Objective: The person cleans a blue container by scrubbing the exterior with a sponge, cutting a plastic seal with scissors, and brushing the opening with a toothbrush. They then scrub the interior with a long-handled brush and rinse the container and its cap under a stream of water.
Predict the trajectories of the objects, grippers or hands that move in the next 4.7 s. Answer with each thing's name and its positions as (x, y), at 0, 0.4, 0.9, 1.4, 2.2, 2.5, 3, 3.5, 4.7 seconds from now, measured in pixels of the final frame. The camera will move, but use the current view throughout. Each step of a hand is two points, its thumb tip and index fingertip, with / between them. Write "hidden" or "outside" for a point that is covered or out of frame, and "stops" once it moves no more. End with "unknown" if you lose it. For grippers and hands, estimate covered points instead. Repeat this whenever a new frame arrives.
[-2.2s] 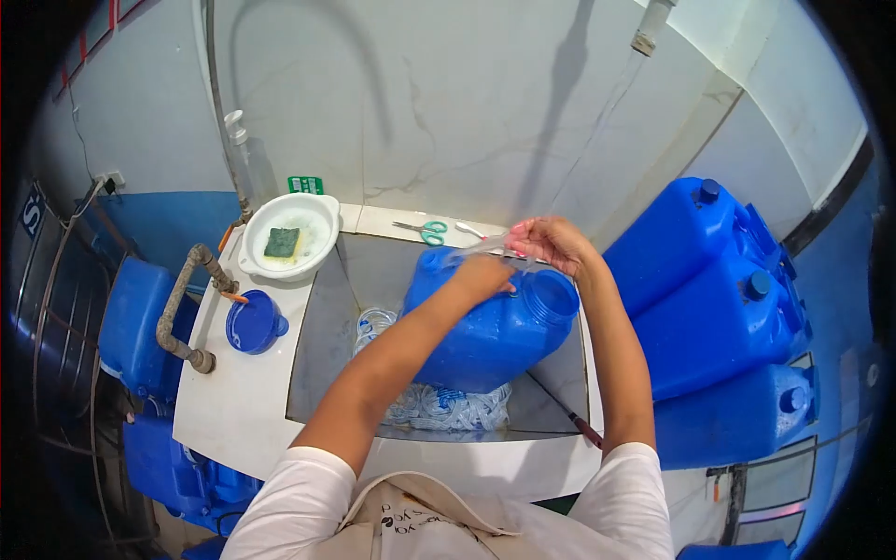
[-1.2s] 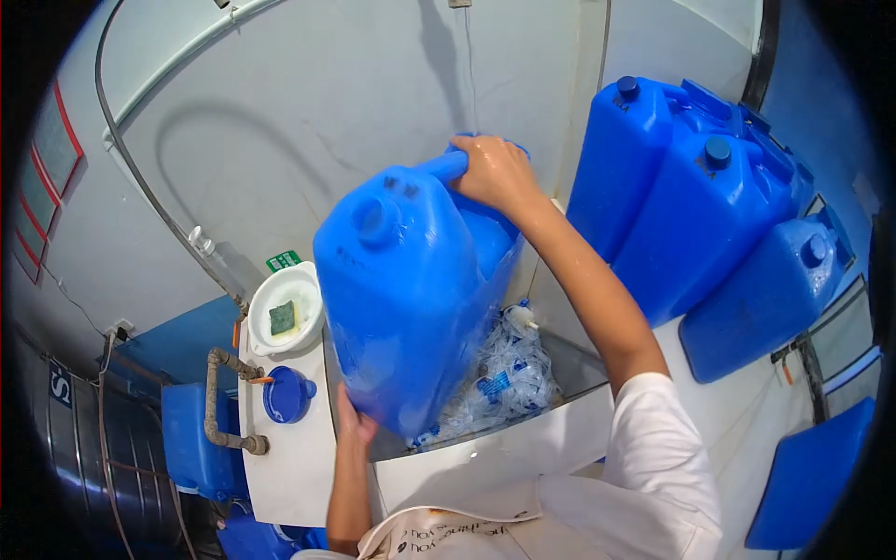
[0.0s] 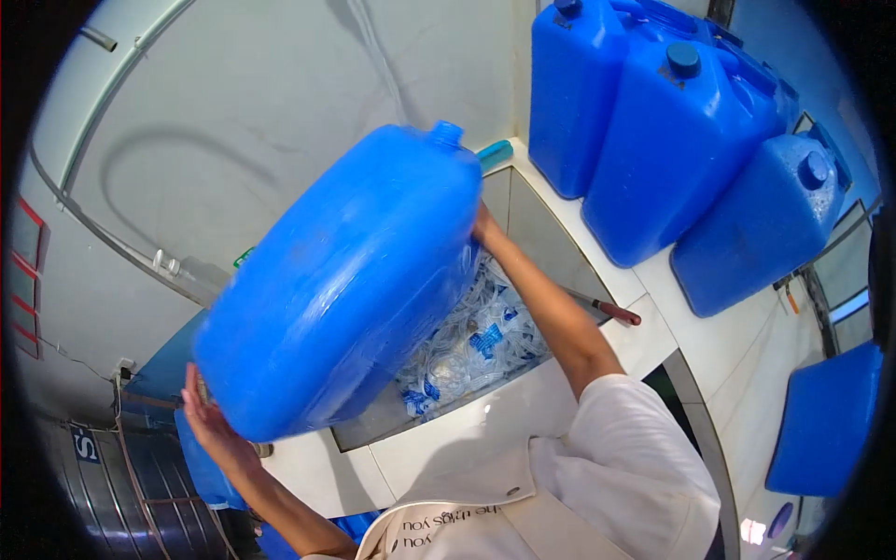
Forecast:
blue plastic jerrycan: (343, 280) (406, 239) (408, 263) (436, 299) (442, 282) (451, 276) (435, 286) (434, 293) (330, 328)
left hand: (185, 390)/(205, 363) (282, 242)/(264, 156) (237, 281)/(234, 267) (418, 286)/(404, 274) (430, 230)/(414, 224) (452, 219)/(440, 213) (430, 233)/(419, 233) (428, 231)/(423, 262) (292, 418)/(316, 404)
right hand: (437, 215)/(443, 195) (447, 272)/(448, 262) (526, 204)/(520, 197) (429, 261)/(412, 224) (413, 177)/(399, 187) (411, 171)/(400, 181) (402, 174)/(397, 183) (418, 207)/(412, 200) (350, 145)/(363, 130)

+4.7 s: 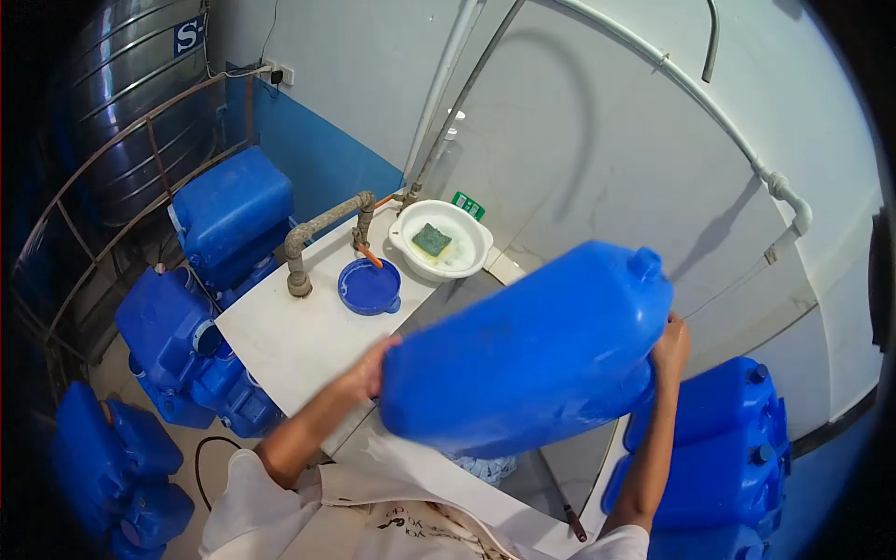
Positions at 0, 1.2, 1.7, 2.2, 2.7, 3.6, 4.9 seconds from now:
blue plastic jerrycan: (529, 353) (557, 295) (575, 356) (620, 384) stops
left hand: (406, 337)/(423, 352) (408, 265)/(418, 262) (592, 273)/(600, 254) (383, 244)/(375, 242) (369, 212)/(372, 207) (371, 212)/(373, 208) (381, 231)/(375, 208)
right hand: (662, 315)/(666, 313) (693, 307)/(689, 304) (582, 407)/(580, 403) (541, 412)/(541, 410) stops

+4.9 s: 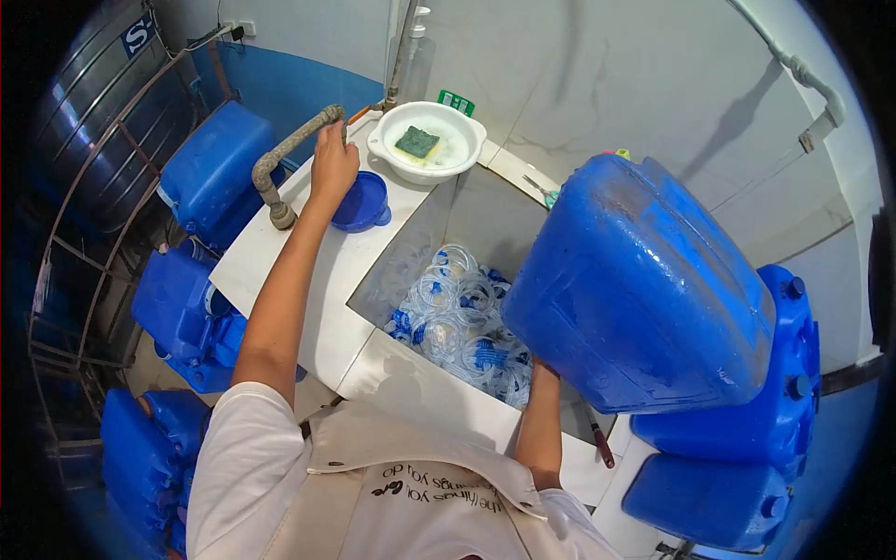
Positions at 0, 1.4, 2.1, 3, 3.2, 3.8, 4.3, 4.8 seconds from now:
blue plastic jerrycan: (641, 287) (555, 278) (550, 363) (547, 365) (547, 365) (547, 365) (551, 371) (543, 366)
small blue screw cap: (384, 217) hidden (470, 205) hidden hidden (562, 296) (533, 308) (498, 321)
left hand: (350, 142)/(341, 120) (391, 225)/(402, 210) (473, 216)/(484, 205) (613, 270)/(620, 270) (624, 259)/(630, 258) (568, 310)/(569, 291) (547, 358)/(524, 345) (518, 304)/(506, 318)
right hand: (559, 320)/(563, 317) (642, 353)/(640, 334) (591, 404)/(604, 370) (634, 254)/(625, 256) (640, 251)/(631, 254) (623, 285)/(615, 281) (580, 326)/(576, 317) (580, 323)/(577, 317)

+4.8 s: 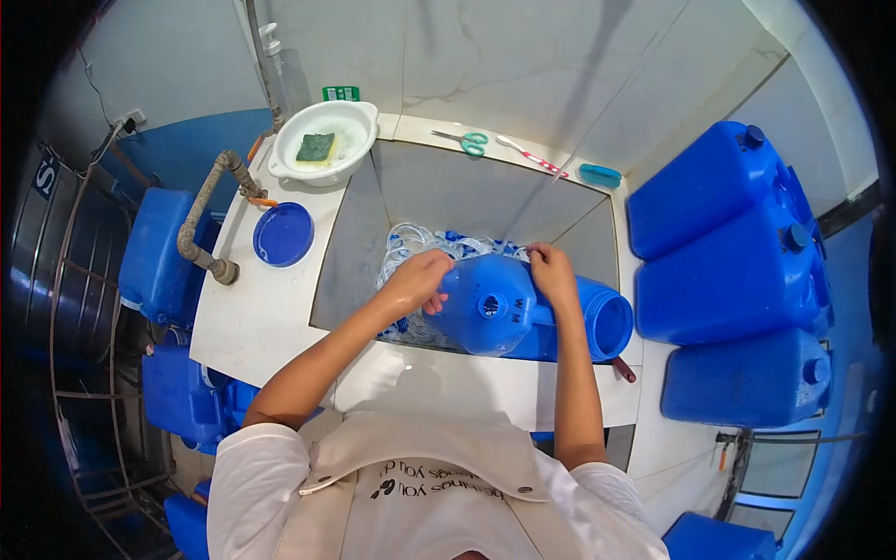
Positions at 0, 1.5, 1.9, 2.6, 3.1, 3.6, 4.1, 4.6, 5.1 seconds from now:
blue plastic jerrycan: (521, 308) (508, 304) (512, 317) (507, 323) (503, 324) (512, 315) stops
small blue screw cap: (445, 284) (427, 249) (481, 242) hidden hidden (481, 242) stops
pink and white toothbrush: (532, 157) (499, 143) (531, 292) (487, 226) (495, 236) (519, 293) (515, 298) (520, 298) (512, 279)
left hand: (455, 260)/(451, 278) (447, 252)/(446, 246) (497, 252)/(491, 252) (503, 254)/(500, 242) (506, 261)/(503, 243) (496, 250)/(487, 248) stops
right hand: (536, 253)/(533, 247) (511, 158)/(514, 155) (538, 296)/(540, 292) (474, 285)/(474, 280) (484, 288)/(485, 285) (536, 292)/(544, 290) (536, 302)/(538, 302) (533, 300)/(546, 299) (518, 279)/(525, 274)

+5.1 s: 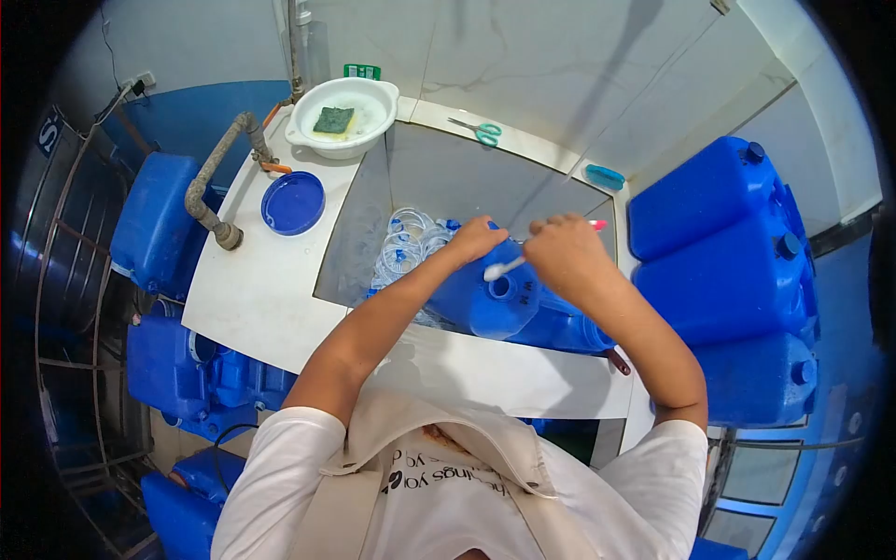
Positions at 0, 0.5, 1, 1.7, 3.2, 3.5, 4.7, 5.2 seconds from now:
blue plastic jerrycan: (515, 300) (518, 298) (526, 294) (549, 284) (541, 239) (525, 237) (628, 202) (641, 207)
small blue screw cap: (493, 225) (494, 226) (491, 226) (464, 221) hidden hidden (272, 168) (240, 151)
pink and white toothbrush: (532, 255) (545, 267) (552, 306) (504, 353) stops
left hand: (507, 233)/(494, 231) (508, 235)/(494, 230) (505, 233)/(492, 232) (480, 228)/(474, 231) (532, 195)/(518, 178) (466, 235)/(459, 215) (273, 147)/(275, 154) (241, 130)/(245, 131)
right hand: (535, 257)/(542, 254) (556, 272)/(568, 276) (560, 319)/(566, 322) (515, 314)/(524, 288) (573, 258)/(608, 240) (556, 221)/(590, 201) (567, 255)/(556, 236) (531, 238)/(542, 225)

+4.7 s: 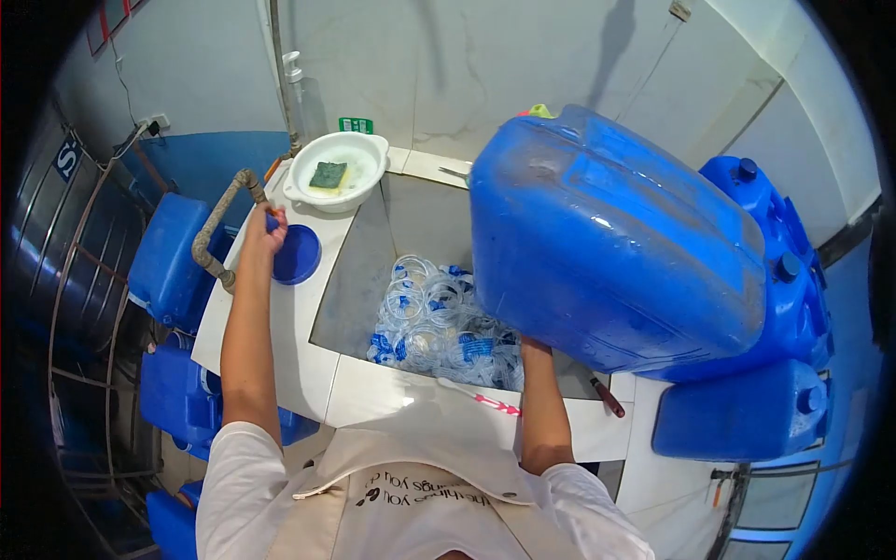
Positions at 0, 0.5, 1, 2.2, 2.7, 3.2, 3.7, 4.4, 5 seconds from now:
blue plastic jerrycan: (616, 241) (630, 245) (615, 241) (611, 206) (557, 226) (513, 306) (525, 304) (527, 305) (512, 313)
small blue screw cap: (272, 221) (242, 205) hidden hidden (323, 193) hidden hidden (475, 281) (476, 315)
left hand: (272, 202)/(274, 208) (242, 186)/(246, 186) (257, 191)/(249, 196) (374, 154)/(367, 156) (310, 169)/(319, 173) (392, 218)/(395, 220) (491, 291)/(458, 291) (478, 308)/(482, 272) (456, 309)/(472, 276)
right hand: (558, 299)/(547, 281) (521, 284)/(533, 270) (519, 294)/(531, 279) (519, 285)/(525, 272) (587, 304)/(580, 291) (558, 277)/(575, 256) (557, 287)/(567, 265) (555, 291)/(568, 260) (554, 313)/(574, 283)

